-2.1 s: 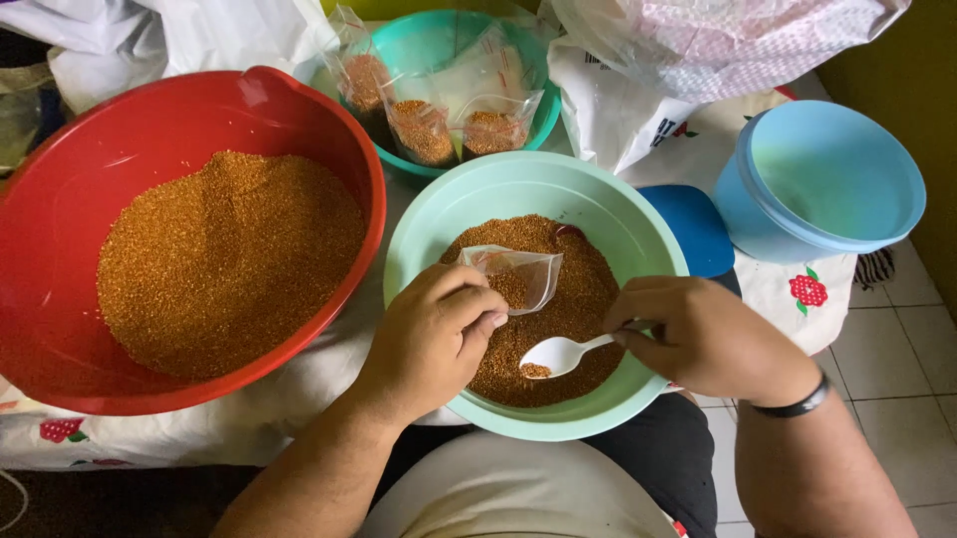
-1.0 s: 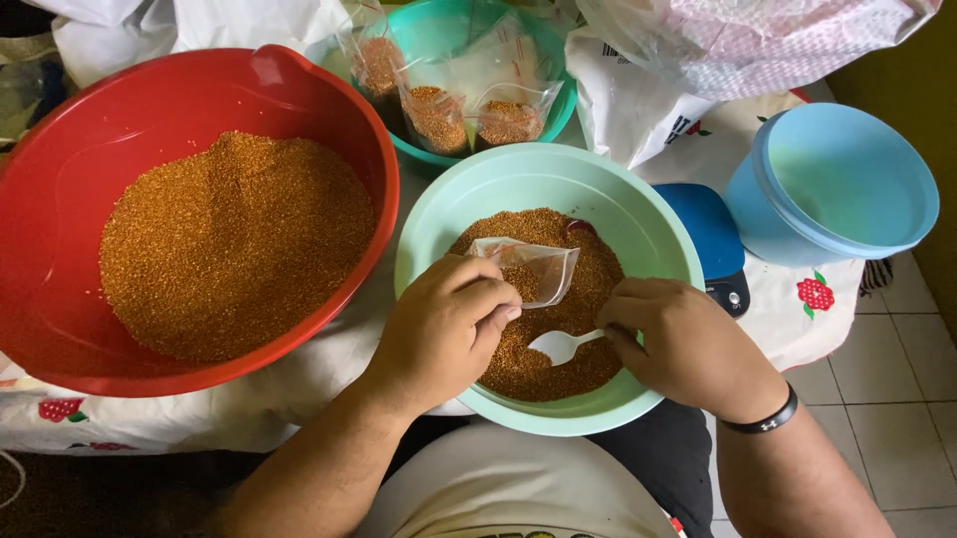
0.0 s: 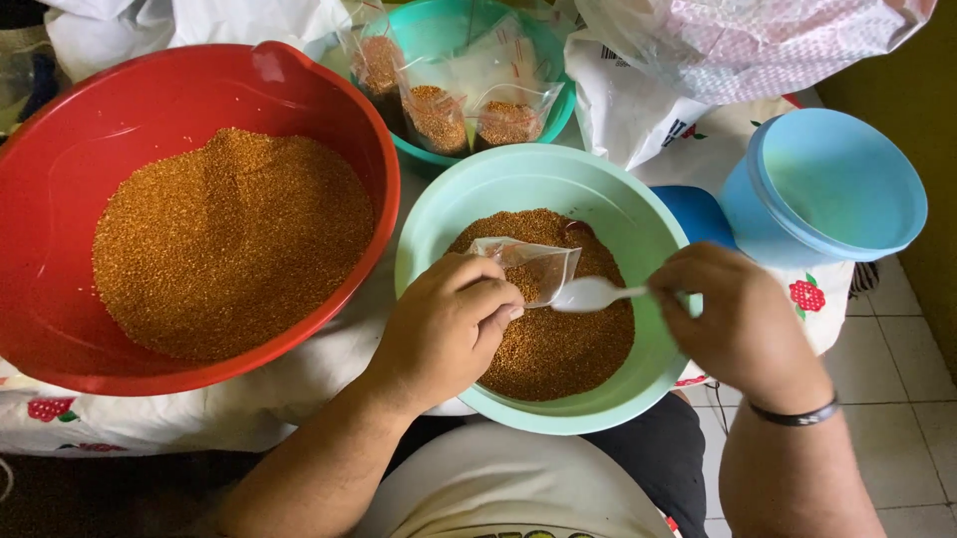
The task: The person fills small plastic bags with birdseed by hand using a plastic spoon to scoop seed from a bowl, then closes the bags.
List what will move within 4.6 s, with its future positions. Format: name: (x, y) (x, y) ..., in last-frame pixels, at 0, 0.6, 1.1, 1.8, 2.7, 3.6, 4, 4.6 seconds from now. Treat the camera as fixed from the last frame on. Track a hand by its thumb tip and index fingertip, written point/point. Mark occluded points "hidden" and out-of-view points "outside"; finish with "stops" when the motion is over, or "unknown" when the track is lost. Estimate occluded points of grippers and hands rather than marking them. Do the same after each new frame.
white plastic spoon: (607, 293) (569, 350) (609, 255) (630, 324) (602, 246) (574, 245) (575, 256) (590, 298)
small clear zip bag of birdseed: (526, 273) (527, 275) (521, 277) (527, 275) (522, 265) (505, 206) (514, 206) (516, 230)
left hand: (511, 302)/(514, 305) (512, 303)/(518, 307) (512, 305)/(516, 307) (510, 301)/(516, 305) (515, 305)/(516, 306) (497, 187)/(499, 202) (527, 247)/(523, 250) (525, 272)/(534, 276)
right hand: (654, 290)/(650, 285) (611, 334)/(603, 333) (676, 259)/(673, 260) (689, 309)/(676, 315) (677, 236)/(669, 242) (618, 238)/(611, 232) (611, 253)/(604, 243) (619, 281)/(615, 281)

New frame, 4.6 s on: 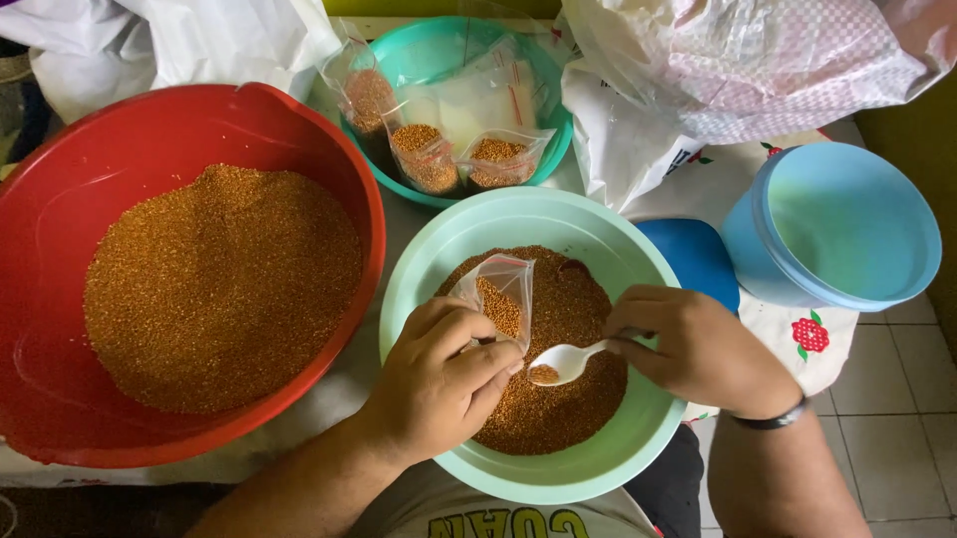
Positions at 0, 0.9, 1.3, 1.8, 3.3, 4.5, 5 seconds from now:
white plastic spoon: (577, 357) (585, 317) (558, 360) (602, 308) (583, 285) (602, 320) (573, 251)
right hand: (607, 342)/(604, 340) (622, 311)/(622, 311) (589, 348)/(595, 351) (650, 304)/(659, 296) (642, 280)/(652, 281) (650, 309)/(663, 309) (573, 269)/(564, 235)

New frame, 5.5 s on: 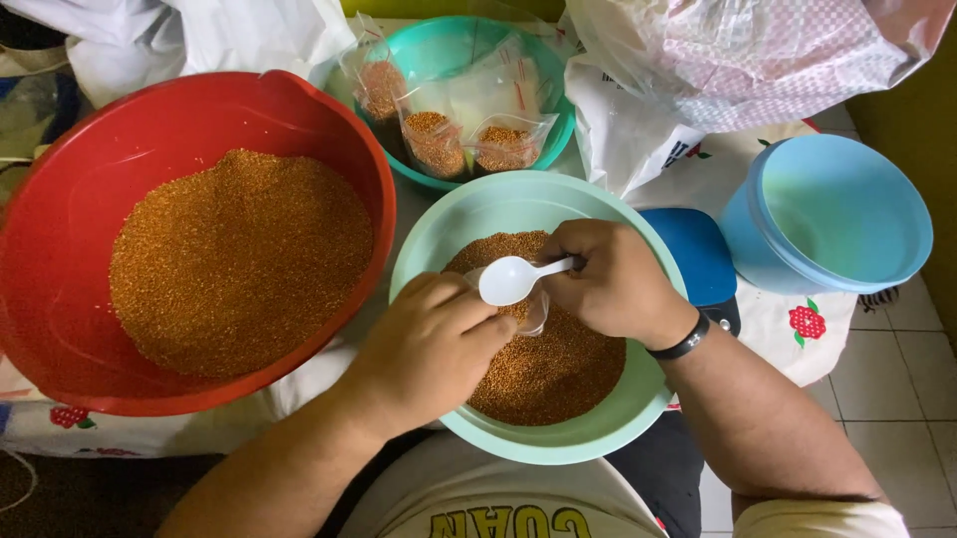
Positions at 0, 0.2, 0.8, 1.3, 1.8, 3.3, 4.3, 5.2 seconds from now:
white plastic spoon: (525, 275) (529, 274) (537, 271) (588, 339) (573, 362) (561, 373) (630, 298) (559, 380)
left hand: (498, 327)/(519, 328) (489, 333)/(508, 326) (454, 303)/(471, 298) (491, 316)/(498, 315) stops
right hand: (550, 267)/(537, 262) (549, 268)/(535, 264) (569, 270)/(552, 258) (626, 331)/(615, 331) (604, 350)/(601, 355) (585, 356)/(590, 365) (685, 292)/(684, 291) (592, 364)/(590, 371)

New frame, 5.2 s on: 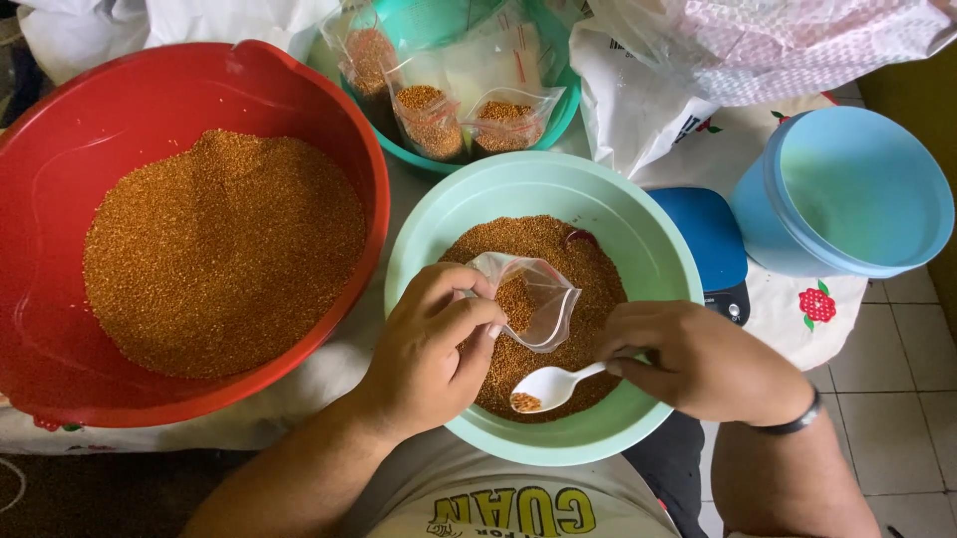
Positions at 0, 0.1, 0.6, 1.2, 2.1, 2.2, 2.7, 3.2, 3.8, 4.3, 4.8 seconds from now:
white plastic spoon: (567, 380) (586, 375) (609, 273) (576, 367) (597, 288) (617, 283) (568, 370) (587, 383) (602, 287) (580, 364) (589, 379)
right hand: (602, 363)/(599, 370) (628, 361)/(609, 365) (675, 276)/(670, 277) (610, 348)/(602, 351) (662, 284)/(660, 282) (683, 278)/(686, 278) (608, 348)/(598, 354) (625, 361)/(613, 370) (667, 284)/(667, 284) (623, 343)/(614, 352) (623, 353)/(610, 368)

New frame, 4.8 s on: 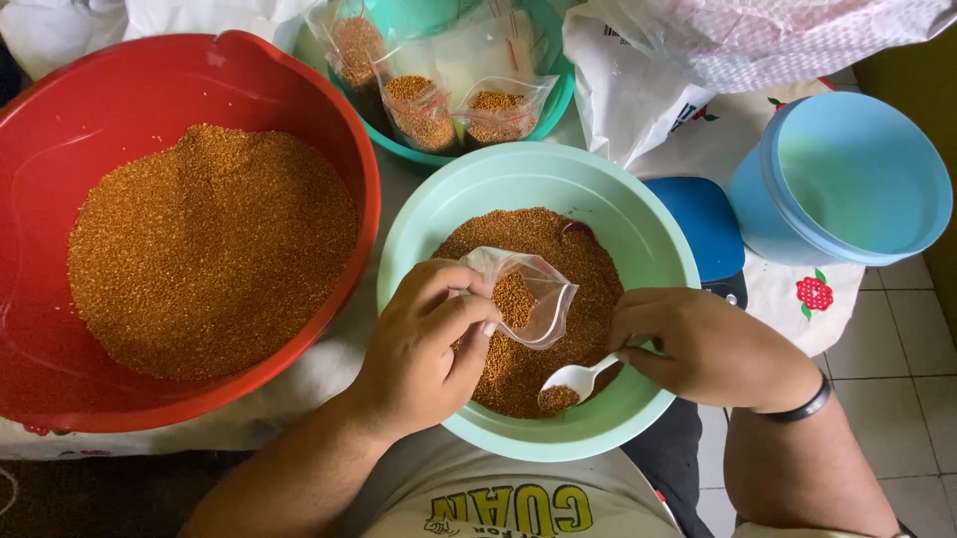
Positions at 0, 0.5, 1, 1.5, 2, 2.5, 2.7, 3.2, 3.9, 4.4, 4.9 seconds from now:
white plastic spoon: (586, 375) (591, 288) (573, 368) (568, 376) (598, 315) (593, 362) (556, 364) (579, 383) (650, 320) (578, 372) (616, 371)
right hand: (620, 349)/(607, 364) (649, 287)/(643, 281) (614, 347)/(606, 354) (595, 346)/(600, 362) (660, 312)/(640, 310) (651, 339)/(634, 342) (599, 348)/(588, 354) (618, 352)/(612, 366) (716, 295)/(706, 295) (613, 348)/(611, 364) (661, 342)/(648, 354)

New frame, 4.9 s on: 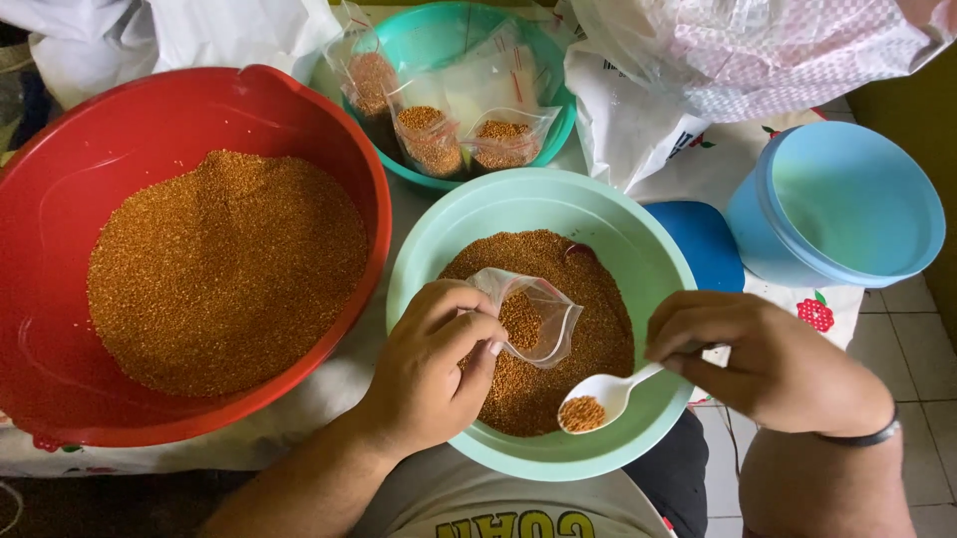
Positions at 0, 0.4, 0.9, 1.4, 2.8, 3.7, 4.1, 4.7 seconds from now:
white plastic spoon: (619, 389) (582, 303) (570, 268) (570, 281) (564, 297) stops
small clear zip bag of birdseed: (523, 317) (518, 317) (528, 318) (501, 313) (495, 311) (493, 326) (480, 294) (483, 287)
left hand: (486, 336)/(498, 339) (491, 335)/(499, 338) (500, 332)/(510, 341) (486, 243)/(490, 254) (473, 232)/(489, 235) (513, 304)/(486, 238) (501, 311)/(410, 210) (499, 304)/(432, 209)
right hand: (662, 360)/(650, 372) (650, 298)/(645, 293) (626, 267)/(615, 262) (622, 276)/(615, 274) (612, 295)/(602, 284) stops

